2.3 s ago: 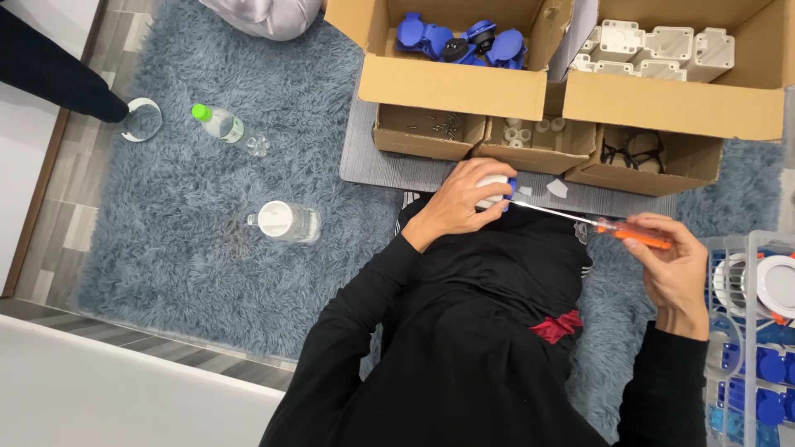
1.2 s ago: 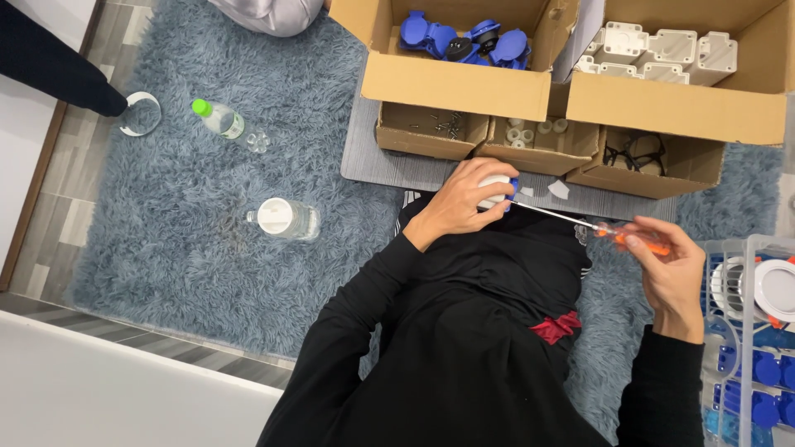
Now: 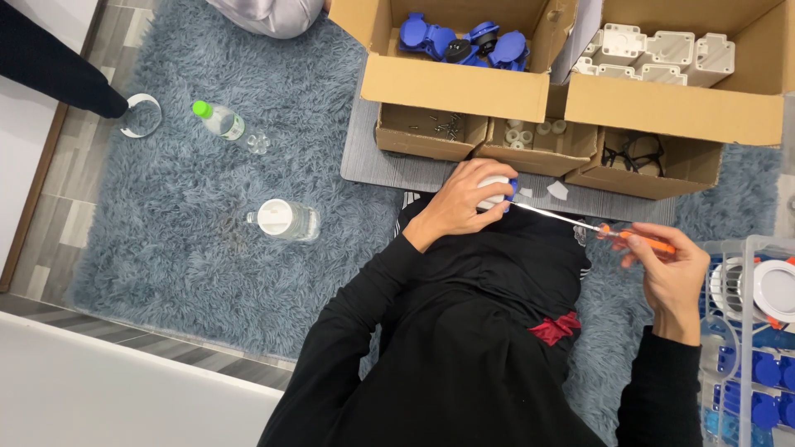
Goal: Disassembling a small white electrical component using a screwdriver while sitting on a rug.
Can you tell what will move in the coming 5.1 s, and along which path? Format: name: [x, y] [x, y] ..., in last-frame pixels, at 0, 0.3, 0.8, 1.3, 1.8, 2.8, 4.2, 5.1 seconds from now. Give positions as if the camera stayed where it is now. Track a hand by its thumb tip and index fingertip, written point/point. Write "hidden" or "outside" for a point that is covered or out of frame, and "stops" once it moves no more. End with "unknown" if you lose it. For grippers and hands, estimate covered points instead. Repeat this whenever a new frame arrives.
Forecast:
orange-handled screwdriver: [596, 228] [596, 228] [597, 229] [598, 231] [597, 233] [605, 229] [626, 217] [606, 227]
left hand: [504, 205]/[510, 194] [503, 206]/[509, 194] [503, 206]/[509, 194] [504, 206]/[510, 195] [499, 208]/[506, 195] [509, 202]/[522, 192] [510, 211]/[515, 171] [498, 205]/[510, 188]
right hand: [631, 241]/[637, 227] [639, 236]/[636, 219] [625, 253]/[642, 231] [636, 245]/[643, 228] [632, 240]/[630, 229] [638, 261]/[653, 257] [684, 236]/[684, 229] [659, 242]/[662, 232]

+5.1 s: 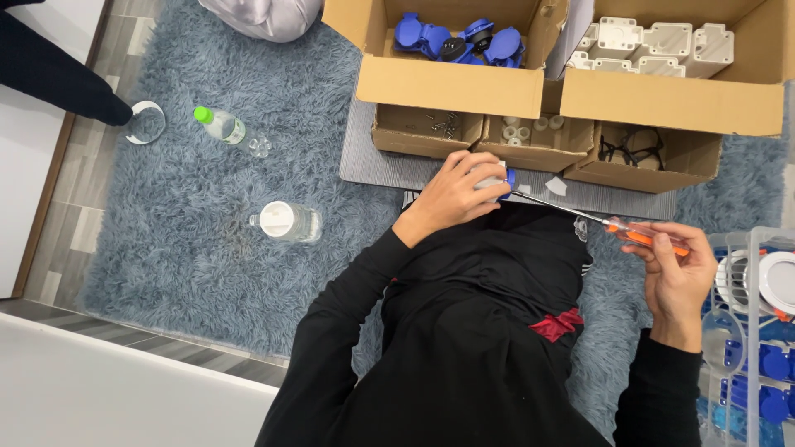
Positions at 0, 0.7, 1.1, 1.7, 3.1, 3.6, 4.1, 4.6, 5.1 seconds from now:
orange-handled screwdriver: [605, 222] [598, 221] [598, 221] [595, 219] stops
right hand: [659, 236]/[661, 226] [650, 233]/[652, 225] [650, 229]/[649, 221] [631, 231]/[631, 219] [616, 241]/[634, 214] stops

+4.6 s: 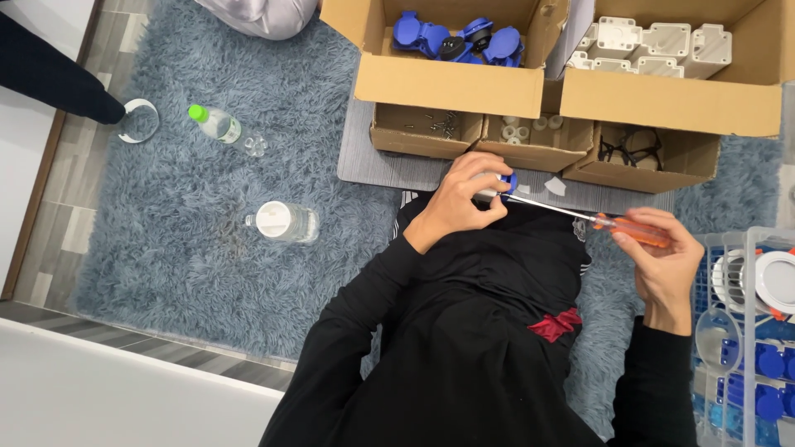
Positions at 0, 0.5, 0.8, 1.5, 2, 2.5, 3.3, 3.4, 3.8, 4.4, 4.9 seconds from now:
orange-handled screwdriver: [591, 219] [591, 221] [592, 223] [593, 224] [598, 224] [616, 227] [618, 221] [617, 218] [614, 218] [606, 225] [597, 224]
left hand: [497, 199]/[503, 190] [496, 199]/[503, 189] [497, 200]/[505, 190] [498, 199]/[505, 190] [500, 199]/[507, 191] [512, 193]/[520, 185] [476, 165]/[477, 156] [495, 189]/[495, 170] [503, 198]/[507, 161] [487, 210]/[506, 187] [503, 203]/[506, 186]
right hand: [617, 242]/[638, 220] [622, 240]/[636, 218] [632, 223]/[624, 221] [626, 234]/[630, 219] [635, 236]/[634, 224] [658, 241]/[658, 228] [661, 243]/[665, 225] [655, 245]/[663, 222] [668, 235]/[671, 223] [663, 234]/[666, 228] [649, 234]/[651, 228]

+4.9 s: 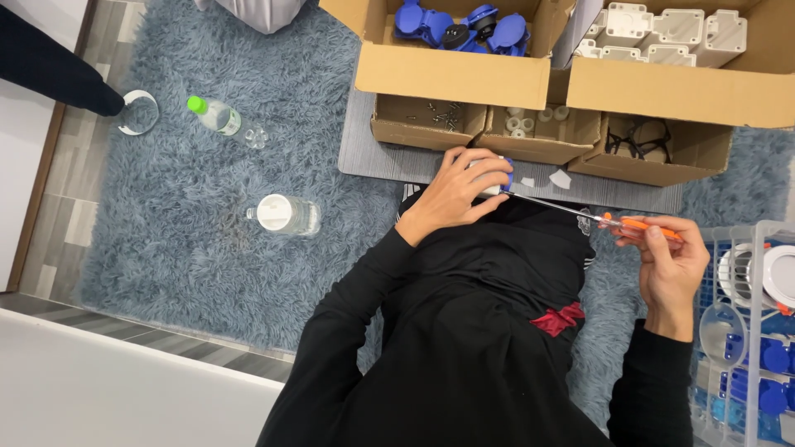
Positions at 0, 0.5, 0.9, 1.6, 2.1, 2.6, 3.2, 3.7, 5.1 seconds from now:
orange-handled screwdriver: [600, 219] [600, 216] [592, 214] [589, 214] [587, 219] [588, 219] [586, 217] [587, 219] [577, 232]
left hand: [504, 197]/[507, 180] [503, 198]/[507, 182] [499, 197]/[508, 186] [495, 198]/[506, 186] [495, 198]/[503, 188] [496, 196]/[502, 187] [496, 195]/[505, 188] [497, 196]/[507, 188] [471, 163]/[478, 157]
right hand: [653, 229]/[655, 223] [652, 220]/[650, 214] [623, 230]/[630, 213] [620, 234]/[639, 208] [622, 234]/[634, 214] [622, 228]/[628, 213] [620, 235]/[630, 216] [622, 234]/[628, 219] [607, 253]/[613, 234]

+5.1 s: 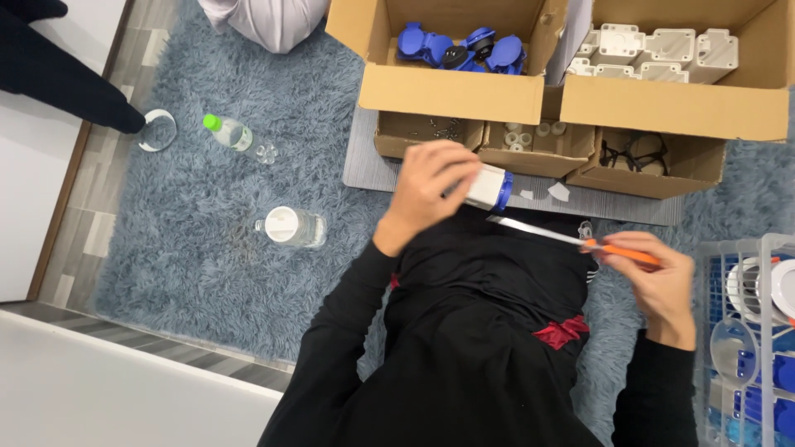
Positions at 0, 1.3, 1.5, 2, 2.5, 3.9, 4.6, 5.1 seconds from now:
orange-handled screwdriver: [579, 242] [502, 275] [502, 275] [495, 274] [494, 273] [521, 288] stops
blue socket cap with black core: [504, 191] [506, 200] [506, 201] [504, 204] [500, 199] [514, 253] [516, 257] [496, 231]
black rubber gasket: hidden hidden hidden hidden hidden [529, 255] [531, 260] [637, 237]
left hand: [472, 174]/[479, 168] [486, 218]/[514, 203] [483, 216]/[512, 202] [485, 228]/[517, 202] [486, 219]/[511, 195] [526, 280]/[526, 254] [528, 280]/[521, 260] [510, 256]/[492, 236]
right hand: [610, 263]/[615, 244] [513, 293]/[511, 274] [514, 292]/[512, 274] [512, 290]/[509, 275] [512, 288]/[510, 273] [534, 243]/[539, 226] [538, 239]/[533, 240] [626, 215]/[622, 209]

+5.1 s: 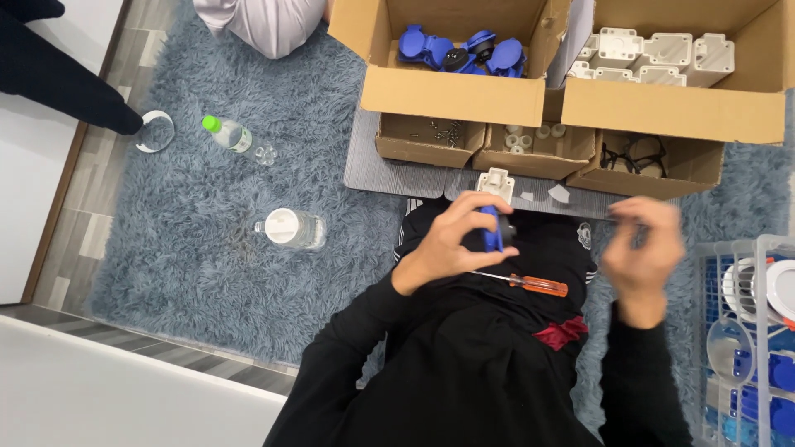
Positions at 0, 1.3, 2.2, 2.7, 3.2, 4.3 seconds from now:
orange-handled screwdriver: [509, 279] [506, 275] [546, 235] [547, 235] [541, 248] [539, 253]
blue socket cap with black core: [497, 230] [454, 209] [459, 202] [465, 209] [459, 212] [458, 214]
left hand: [511, 254]/[493, 234] [446, 205]/[452, 192] [450, 188]/[469, 187] [461, 188]/[477, 196] [455, 191]/[469, 199] [455, 193]/[469, 200]
right hand: [626, 214]/[623, 207] [524, 292]/[519, 277] [581, 263]/[589, 245] [581, 260]/[587, 250] [561, 270]/[567, 252] [556, 285]/[557, 255]

